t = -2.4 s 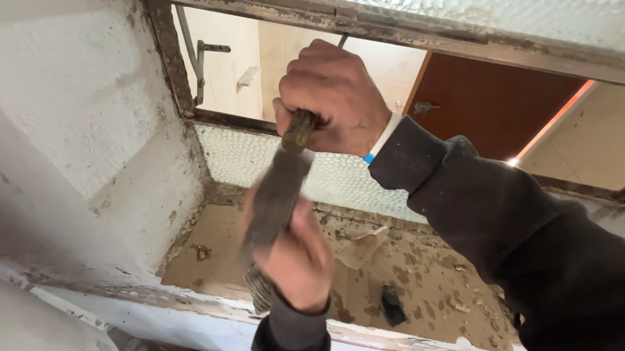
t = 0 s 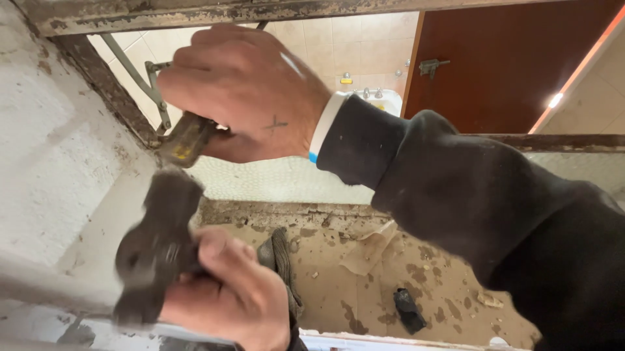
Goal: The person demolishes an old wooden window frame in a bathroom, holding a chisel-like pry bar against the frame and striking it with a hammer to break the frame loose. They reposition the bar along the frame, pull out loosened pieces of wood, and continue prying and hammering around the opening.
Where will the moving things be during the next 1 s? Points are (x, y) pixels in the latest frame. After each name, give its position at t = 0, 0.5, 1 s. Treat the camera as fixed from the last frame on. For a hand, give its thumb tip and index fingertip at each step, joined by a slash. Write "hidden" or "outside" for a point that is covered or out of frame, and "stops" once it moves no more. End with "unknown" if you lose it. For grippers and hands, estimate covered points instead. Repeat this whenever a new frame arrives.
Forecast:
dark metal hammer: (161, 249) (220, 334) (238, 301)
chisel with yellowish-brown handle: (191, 135) (179, 172) (212, 166)
left hand: (192, 264)/(147, 252) (196, 256)/(155, 250) (170, 335)/(204, 330)
right hand: (179, 137)/(184, 110) (190, 155)/(180, 135) (218, 155)/(217, 130)

